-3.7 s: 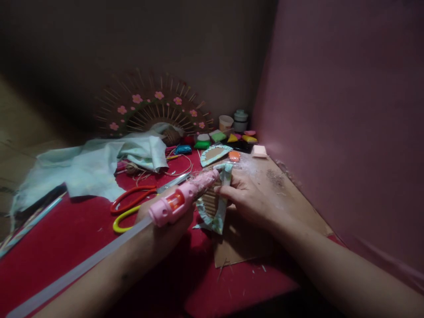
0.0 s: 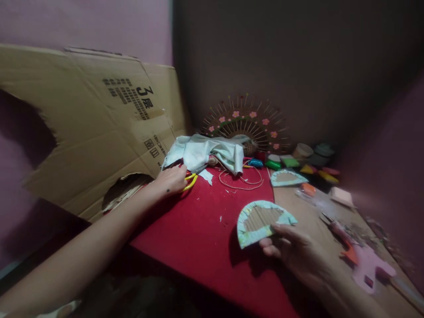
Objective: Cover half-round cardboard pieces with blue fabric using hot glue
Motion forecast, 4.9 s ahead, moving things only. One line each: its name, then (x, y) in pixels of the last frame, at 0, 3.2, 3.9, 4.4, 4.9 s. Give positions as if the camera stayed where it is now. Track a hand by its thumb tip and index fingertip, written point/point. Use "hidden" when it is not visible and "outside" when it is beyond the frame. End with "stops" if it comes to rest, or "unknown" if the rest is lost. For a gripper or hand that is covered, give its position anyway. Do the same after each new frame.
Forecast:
fabric-edged half-round cardboard: (264, 221) (253, 223) stops
light blue fabric: (202, 154) (211, 155) stops
bundle of bamboo skewers: (121, 198) (121, 198) (144, 187) (147, 190) (146, 191)
left hand: (188, 180)/(186, 177) (103, 213)/(107, 205) (142, 197)/(137, 189) (141, 204)/(135, 198) (137, 207)/(136, 203)

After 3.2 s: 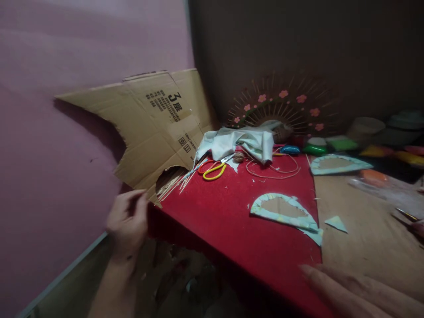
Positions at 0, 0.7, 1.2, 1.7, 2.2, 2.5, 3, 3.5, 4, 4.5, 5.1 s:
large printed cardboard sheet: (158, 133) (158, 133) (158, 133) (158, 133) (148, 134) (150, 130) (162, 122) (158, 130) stops
bundle of bamboo skewers: (170, 186) (182, 176) (184, 178) (184, 179) (180, 179) (179, 191) (176, 220) (212, 245) (221, 259) (250, 226) (175, 211)
left hand: (156, 193)/(158, 188) (181, 184)/(177, 178) (181, 189)/(176, 184) (178, 191)/(177, 188) (173, 191)/(173, 190) (177, 182)/(179, 186) (179, 162)/(187, 160) (112, 218)/(117, 208) (155, 202)/(146, 198) (148, 203)/(151, 207) (117, 230)/(128, 227)

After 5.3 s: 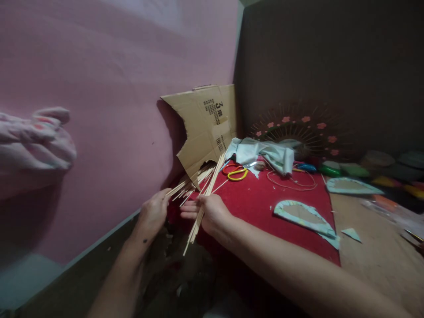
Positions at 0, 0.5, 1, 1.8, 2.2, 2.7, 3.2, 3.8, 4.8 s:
light blue fabric: (260, 154) (260, 154) (260, 154) (260, 154) (260, 154) (261, 150) (244, 147) (247, 145) (247, 145)
bundle of bamboo skewers: (205, 200) (200, 198) (202, 225) (318, 226) (308, 167) (295, 137) (269, 133) (281, 134) (292, 158)
left hand: (169, 195)/(173, 193) (178, 232)/(190, 217) (195, 185)/(208, 177) (274, 177)/(285, 187) (296, 149)/(293, 156) (288, 150)/(276, 159) (269, 150)/(265, 159) (277, 150)/(270, 159) (276, 170)/(269, 166)
right hand: (198, 199)/(192, 195) (192, 198)/(186, 194) (191, 215)/(195, 209) (266, 210)/(267, 200) (271, 183)/(272, 182) (287, 167)/(292, 154) (263, 132)/(265, 131) (305, 145)/(302, 143) (351, 190)/(341, 188)

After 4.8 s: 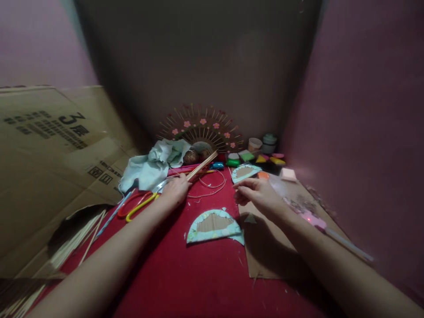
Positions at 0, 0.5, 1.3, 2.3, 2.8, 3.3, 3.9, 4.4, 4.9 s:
bundle of bamboo skewers: (195, 170) (200, 176) (199, 177) (189, 185) stops
long bamboo skewer: hidden hidden hidden (232, 148) (218, 143) (202, 138) (195, 143) (199, 139) (201, 137)
short bamboo stick: (231, 174) (231, 174) (231, 174) hidden hidden (234, 176) (198, 170) (201, 166) (203, 171)
left hand: (192, 183)/(186, 180) (194, 184)/(191, 182) (189, 181)/(189, 184) (211, 190)/(214, 191) (202, 185)/(206, 188) (198, 181)/(201, 183) (198, 184)/(199, 188) (202, 191)/(204, 194) (205, 195)/(206, 202)
right hand: (240, 190)/(234, 190) (242, 201)/(233, 198) (242, 204)/(234, 204) (216, 193)/(209, 188) (220, 172)/(224, 168) (223, 168)/(226, 168) (199, 183)/(201, 185) stops

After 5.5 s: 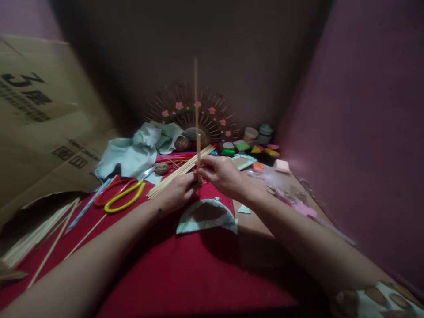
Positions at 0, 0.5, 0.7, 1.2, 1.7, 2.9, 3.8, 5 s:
long bamboo skewer: (197, 124) (199, 121) (198, 121) (194, 124) (190, 122) (205, 129) (206, 130) (201, 115)
right hand: (200, 171)/(196, 173) (299, 217)/(292, 205) (300, 242)/(298, 221) (294, 220)/(294, 214) (295, 216)/(295, 210) (198, 159)/(193, 160) (220, 164)/(216, 167) (312, 229)/(296, 216)

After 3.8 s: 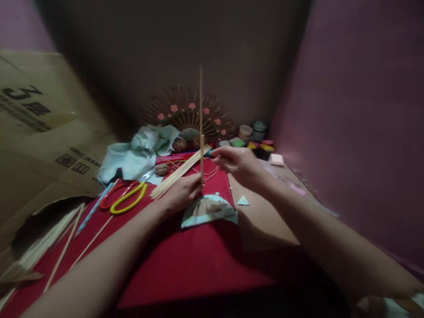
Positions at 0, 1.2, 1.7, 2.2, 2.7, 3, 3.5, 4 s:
pink hot glue gun: (296, 188) (290, 190) (286, 192) (291, 193) stops
red and yellow scissors: (127, 195) (127, 195) (127, 195) (127, 195) (127, 195) (132, 192) (124, 197) (114, 188)
long bamboo skewer: (201, 130) (196, 116) (199, 123) (207, 127) (199, 130) (188, 141) (195, 143) (195, 139)
left hand: (203, 186)/(202, 189) (205, 185)/(202, 188) (203, 185)/(201, 189) (203, 187)/(204, 190) (189, 183)/(190, 180) (136, 191)/(133, 190) (122, 201)/(115, 193) (130, 184)/(140, 167)
right hand: (216, 160)/(214, 163) (304, 214)/(290, 204) (297, 205)/(284, 192) (197, 151)/(193, 143) (192, 143)/(190, 151) (184, 149)/(184, 161) (187, 144)/(189, 154) (184, 142)/(189, 151)

